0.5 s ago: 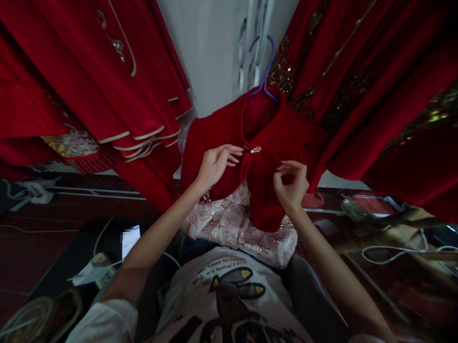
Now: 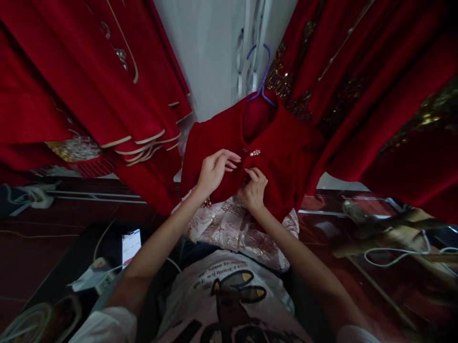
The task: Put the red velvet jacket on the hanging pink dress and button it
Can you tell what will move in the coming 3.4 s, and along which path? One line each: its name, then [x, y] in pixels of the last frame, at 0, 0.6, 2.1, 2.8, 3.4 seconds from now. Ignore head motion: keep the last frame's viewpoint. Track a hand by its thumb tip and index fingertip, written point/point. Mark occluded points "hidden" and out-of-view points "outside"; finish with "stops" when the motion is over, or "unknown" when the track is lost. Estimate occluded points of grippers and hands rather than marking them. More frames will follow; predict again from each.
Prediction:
left hand: [230, 150]/[239, 160] [203, 146]/[212, 156] [222, 168]/[223, 164] [220, 169]/[221, 163] [206, 194]/[210, 190]
right hand: [244, 183]/[245, 170] [292, 189]/[294, 176] [229, 164]/[227, 162] [231, 168]/[229, 166] [239, 195]/[240, 197]

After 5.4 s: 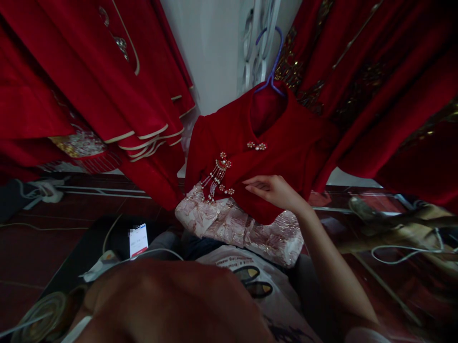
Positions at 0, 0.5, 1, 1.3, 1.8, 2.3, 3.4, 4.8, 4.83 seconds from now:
red velvet jacket: [255, 155] [255, 155] [255, 156] [256, 155] [256, 156] [257, 155] [264, 156] [263, 116] [263, 116]
right hand: [248, 189]/[242, 186] [249, 189]/[246, 189] [243, 192]/[241, 194] [243, 193]/[239, 192] [241, 192]/[237, 191] [249, 188]/[246, 187] [265, 181]/[260, 178] [307, 117]/[315, 127] [307, 116]/[315, 128]

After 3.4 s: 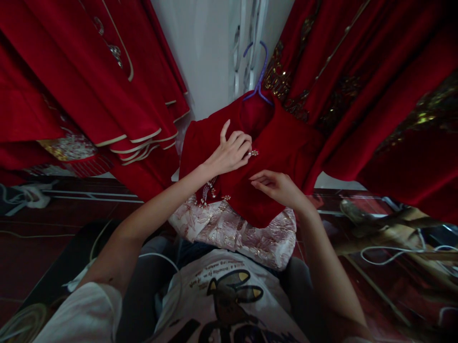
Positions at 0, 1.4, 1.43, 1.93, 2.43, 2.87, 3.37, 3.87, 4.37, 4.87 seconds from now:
red velvet jacket: [252, 160] [248, 122] [247, 122] [301, 214] stops
pink brocade dress: [234, 231] [234, 231] [234, 231] [240, 200] [240, 203] [238, 217] [239, 213] [239, 213] [239, 210] [240, 206]
purple hanger: [258, 90] [258, 90] [258, 90] [258, 90] [259, 90] [258, 92] [248, 91] [245, 89] [251, 91] [258, 91]
left hand: [249, 153]/[250, 150] [213, 122]/[205, 121] [212, 121]/[204, 121] [200, 124]/[199, 128] [186, 143]/[181, 148] [235, 171]/[236, 171] [229, 158]/[227, 160] [223, 156]/[221, 161] [232, 164]/[227, 166] [225, 138]/[227, 144]
right hand: [254, 184]/[250, 182] [292, 124]/[301, 132] [292, 122]/[301, 133] [312, 130]/[310, 130] [331, 154]/[329, 152] [306, 170]/[304, 169] [329, 162]/[326, 160] [332, 164]/[330, 162] [329, 143]/[327, 140] [300, 117]/[295, 120]

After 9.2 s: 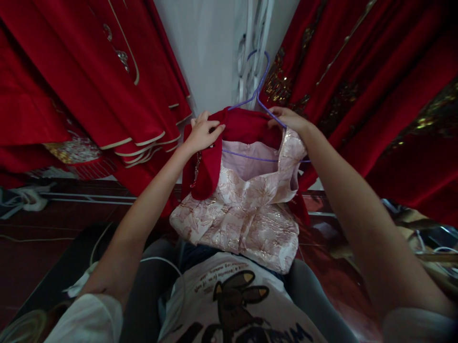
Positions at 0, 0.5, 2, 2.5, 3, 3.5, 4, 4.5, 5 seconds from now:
red velvet jacket: [243, 129] [253, 131] [253, 143] [253, 151] [252, 154] stops
left hand: [223, 126]/[215, 136] [223, 128]/[214, 137] [243, 151]/[246, 146] [247, 156]/[249, 154] [245, 159]/[248, 154] [251, 156]/[250, 156] [252, 158]/[251, 160] [251, 158]/[254, 156] [230, 157]/[237, 162]
right hand: [262, 124]/[269, 118] [341, 126]/[332, 118] [260, 165]/[259, 148] [259, 158]/[263, 150] [256, 154]/[260, 151] [256, 153]/[256, 145] [255, 156]/[256, 145] [254, 168]/[264, 141] [263, 178]/[269, 163]

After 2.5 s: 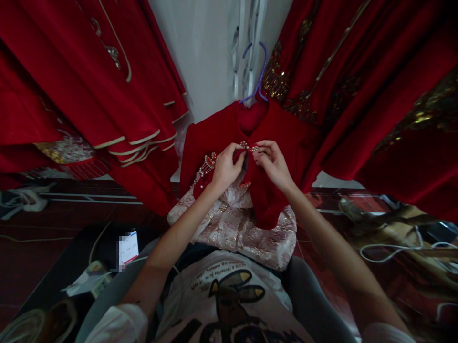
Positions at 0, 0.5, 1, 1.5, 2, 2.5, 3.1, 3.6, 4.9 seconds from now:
left hand: [243, 153]/[245, 151] [241, 156]/[244, 152] [247, 154]/[246, 153] [248, 155]/[247, 157] [247, 155]/[250, 153] [225, 155]/[233, 159] [218, 166]/[207, 160] [214, 164]/[208, 160] [217, 162]/[217, 159]
right hand: [254, 155]/[259, 146] [252, 151]/[256, 147] [251, 150]/[252, 142] [251, 153]/[252, 142] [250, 166]/[259, 137] [260, 175]/[265, 160] [242, 188]/[246, 178] [235, 180]/[235, 173] [222, 162]/[220, 159]

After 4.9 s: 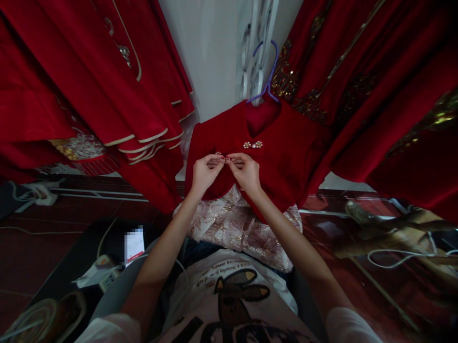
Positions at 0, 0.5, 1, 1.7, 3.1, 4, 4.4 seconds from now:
left hand: [224, 161]/[224, 158] [224, 161]/[224, 156] [223, 162]/[225, 159] [221, 195]/[218, 190] [222, 192]/[223, 187] [217, 189]/[218, 185] [223, 191]/[223, 188]
right hand: [229, 161]/[227, 158] [228, 160]/[227, 158] [228, 159]/[227, 159] [238, 196]/[240, 187] [227, 188]/[228, 186] [242, 184]/[239, 183] [231, 192]/[230, 191]

